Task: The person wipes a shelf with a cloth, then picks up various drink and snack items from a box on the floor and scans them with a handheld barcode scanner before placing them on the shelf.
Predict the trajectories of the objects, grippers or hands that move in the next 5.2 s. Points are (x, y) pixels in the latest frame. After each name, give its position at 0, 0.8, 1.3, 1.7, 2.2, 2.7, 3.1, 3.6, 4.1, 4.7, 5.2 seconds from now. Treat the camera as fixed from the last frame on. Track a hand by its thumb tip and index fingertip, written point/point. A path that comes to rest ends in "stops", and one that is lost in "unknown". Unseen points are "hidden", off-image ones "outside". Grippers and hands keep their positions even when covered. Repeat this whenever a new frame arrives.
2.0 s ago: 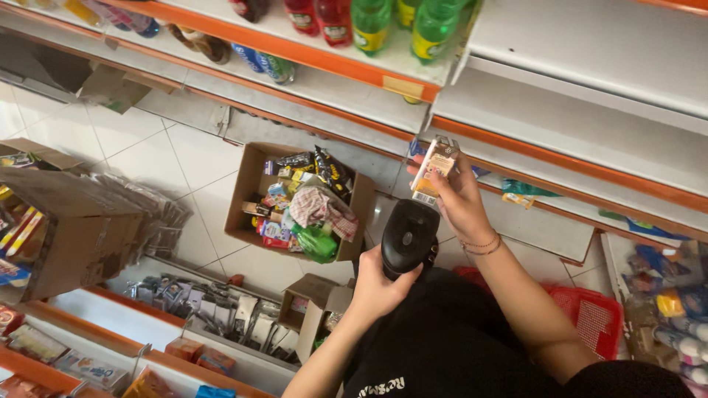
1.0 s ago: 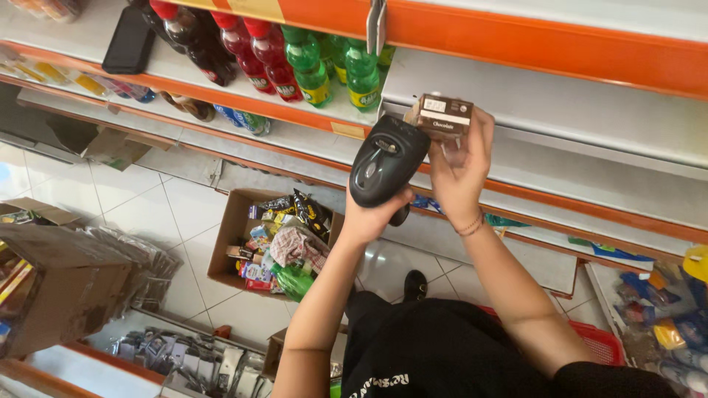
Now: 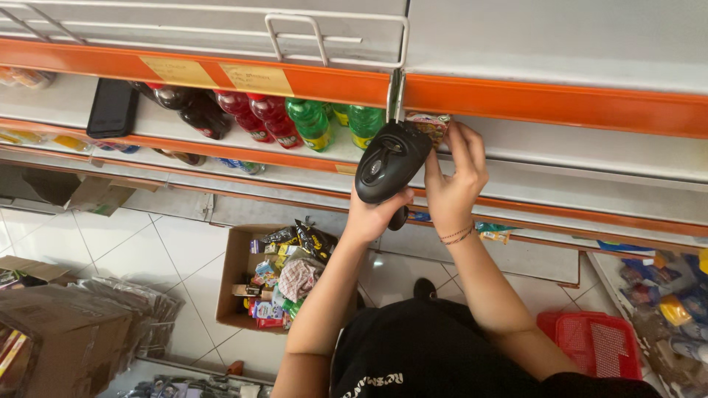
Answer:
black handheld barcode scanner: (391, 164) (345, 243) (260, 311) (246, 270) (246, 269) (227, 269) (274, 301) (379, 338) (420, 275) (389, 188) (386, 172)
brown and orange cartoon milk carton: (428, 128) (427, 144) stops
brown and blue cartoon milk carton: (265, 272) (265, 272) (265, 272) (272, 262) (271, 259) (259, 265) (316, 267) (419, 276) (466, 231) (481, 149) (483, 142)
left hand: (410, 196)/(407, 182) (360, 266)/(353, 258) (273, 315)/(269, 314) (256, 272)/(258, 274) (255, 272)/(259, 269) (242, 285)/(244, 273) (284, 330)/(281, 303) (383, 359)/(379, 340) (440, 300)/(428, 275) (421, 210)/(411, 194) (412, 194)/(402, 178)
right hand: (431, 145)/(447, 120) (405, 204)/(426, 185) (297, 286)/(289, 267) (279, 268)/(273, 248) (276, 264)/(274, 249) (261, 283)/(256, 262) (311, 283)/(309, 259) (426, 277)/(416, 251) (448, 251)/(471, 213) (466, 162)/(500, 133) (476, 153)/(505, 130)

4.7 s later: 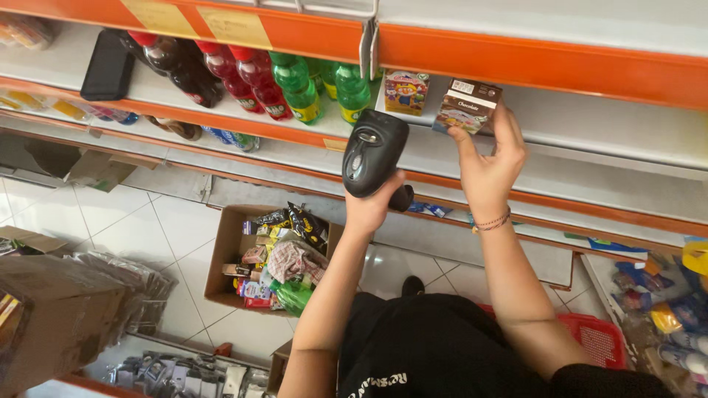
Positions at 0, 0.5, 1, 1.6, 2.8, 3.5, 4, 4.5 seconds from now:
black handheld barcode scanner: (373, 154) (370, 137) (381, 134) (303, 259) (246, 284) (231, 286) (251, 286) (334, 302)
purple yogurt drink carton: (256, 291) (256, 291) (256, 291) (256, 291) (265, 273) (235, 247) (281, 230) (374, 234)
left hand: (405, 178)/(395, 162) (396, 161)/(386, 144) (404, 160)/(395, 142) (320, 269)/(318, 268) (255, 279)/(257, 278) (249, 293)/(244, 284) (264, 304)/(261, 288) (340, 323)/(336, 310)
right hand: (452, 126)/(488, 93) (463, 117)/(493, 90) (461, 120)/(489, 92) (377, 209)/(388, 185) (272, 282)/(260, 263) (238, 246)/(233, 241) (278, 233)/(284, 212) (375, 246)/(384, 212)

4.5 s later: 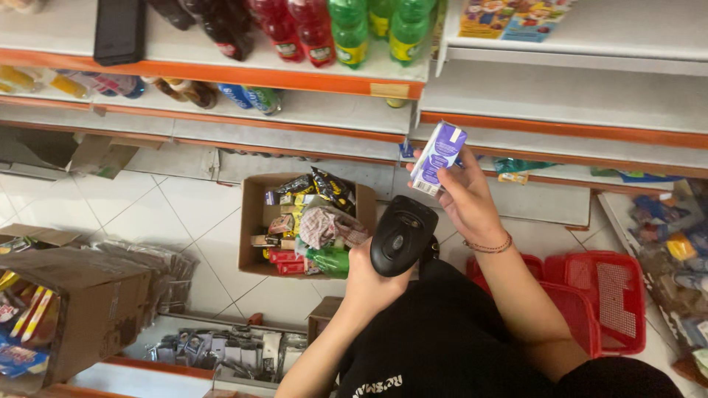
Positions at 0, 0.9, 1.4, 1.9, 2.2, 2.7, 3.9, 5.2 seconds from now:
black handheld barcode scanner: (402, 235) (477, 113) (457, 51) (452, 50) (452, 51) (451, 75) (278, 249) (266, 231)
purple yogurt drink carton: (437, 158) (603, 38) outside outside outside (557, 29) stops
left hand: (413, 256)/(404, 244) (509, 133)/(500, 111) (493, 66)/(482, 41) (489, 61)/(478, 40) (487, 63)/(478, 42) (484, 88)/(474, 71) (290, 246)/(288, 248) (287, 234)/(277, 224)
right hand: (441, 170)/(442, 136) (579, 56)/(622, 22) (575, 5)/outside (576, 3)/outside (573, 4)/outside (572, 29)/outside (301, 232)/(292, 225) (312, 241)/(304, 223)

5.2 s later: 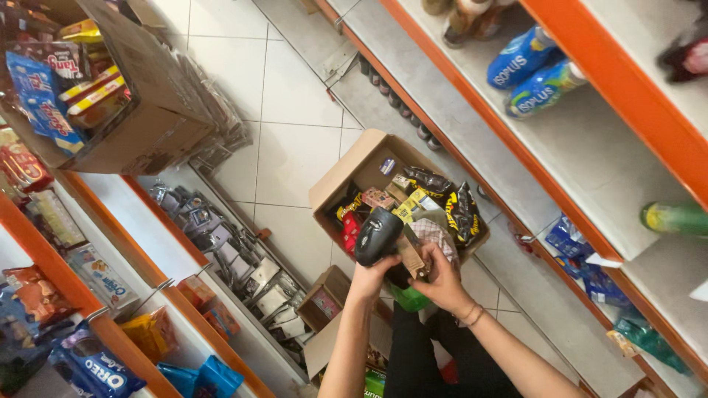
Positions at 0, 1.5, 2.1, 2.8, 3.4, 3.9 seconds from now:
black handheld barcode scanner: (377, 235) outside outside outside outside outside
brown and green cartoon milk carton: (410, 253) outside outside outside outside outside
left hand: (398, 260)/(393, 238) outside outside outside outside outside
right hand: (412, 284)/(421, 261) outside outside outside outside outside

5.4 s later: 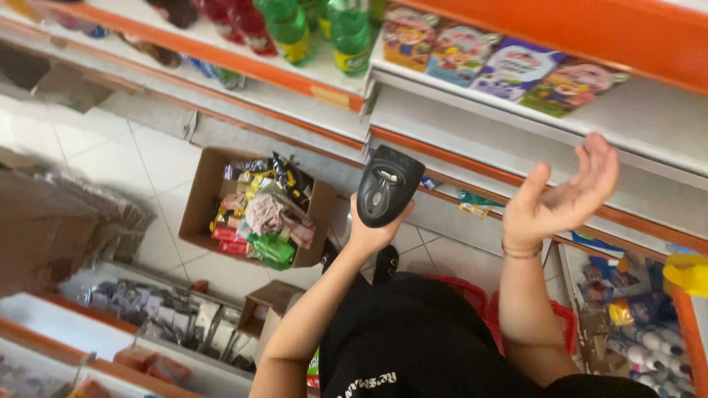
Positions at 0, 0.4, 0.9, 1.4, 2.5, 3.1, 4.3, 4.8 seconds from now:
black handheld barcode scanner: (387, 186) (300, 259) (233, 217) (247, 178) (223, 180) (280, 254) (377, 182) (384, 159)
yellow Ultra Milk carton: hidden hidden (245, 173) (271, 179) (231, 148) (304, 184) (424, 159) (423, 120)
left hand: (410, 204)/(404, 194) (317, 263)/(313, 262) (246, 219)/(240, 218) (252, 187)/(250, 185) (235, 196)/(229, 178) (283, 267)/(279, 263) (401, 202)/(395, 188) (406, 176)/(399, 164)
right hand: (527, 160)/(590, 146) (368, 218)/(367, 198) (281, 205)/(270, 191) (286, 184)/(290, 177) (244, 161)/(243, 150) (308, 187)/(315, 164) (414, 178)/(441, 150) (421, 148)/(439, 121)

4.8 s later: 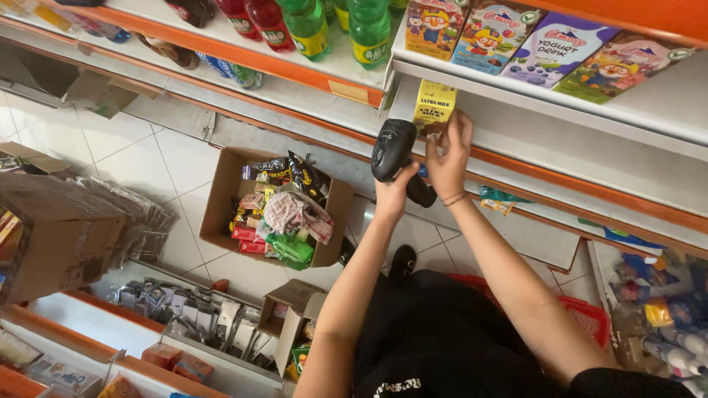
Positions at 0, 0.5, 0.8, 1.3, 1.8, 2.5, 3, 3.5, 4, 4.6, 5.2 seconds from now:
black handheld barcode scanner: (393, 150) (390, 153) (378, 157) (355, 193) (304, 252) (253, 177) (250, 186) (239, 198) (296, 263) (374, 298) (381, 208)
yellow Ultra Milk carton: (434, 106) (420, 104) (417, 103) (410, 100) (403, 107) stops
yellow Ultra Milk carton: hidden hidden hidden hidden hidden (282, 186) (263, 175) (240, 160) (309, 188) (397, 228) (415, 175)
left hand: (416, 167)/(409, 155) (412, 168)/(405, 158) (401, 172)/(393, 162) (374, 206)/(368, 201) (320, 257)/(318, 260) (256, 189)/(249, 181) (260, 196)/(259, 191) (250, 208)/(239, 186) (302, 277)/(298, 267) (381, 315)/(374, 303) (400, 230)/(393, 214)
right hand: (432, 138)/(451, 107) (419, 129)/(440, 105) (415, 126)/(436, 100) (407, 125)/(434, 104) (360, 197)/(372, 169) (288, 186)/(288, 175) (277, 179)/(276, 168) (261, 168)/(257, 170) (325, 198)/(327, 165) (411, 229)/(402, 209) (410, 189)/(430, 163)

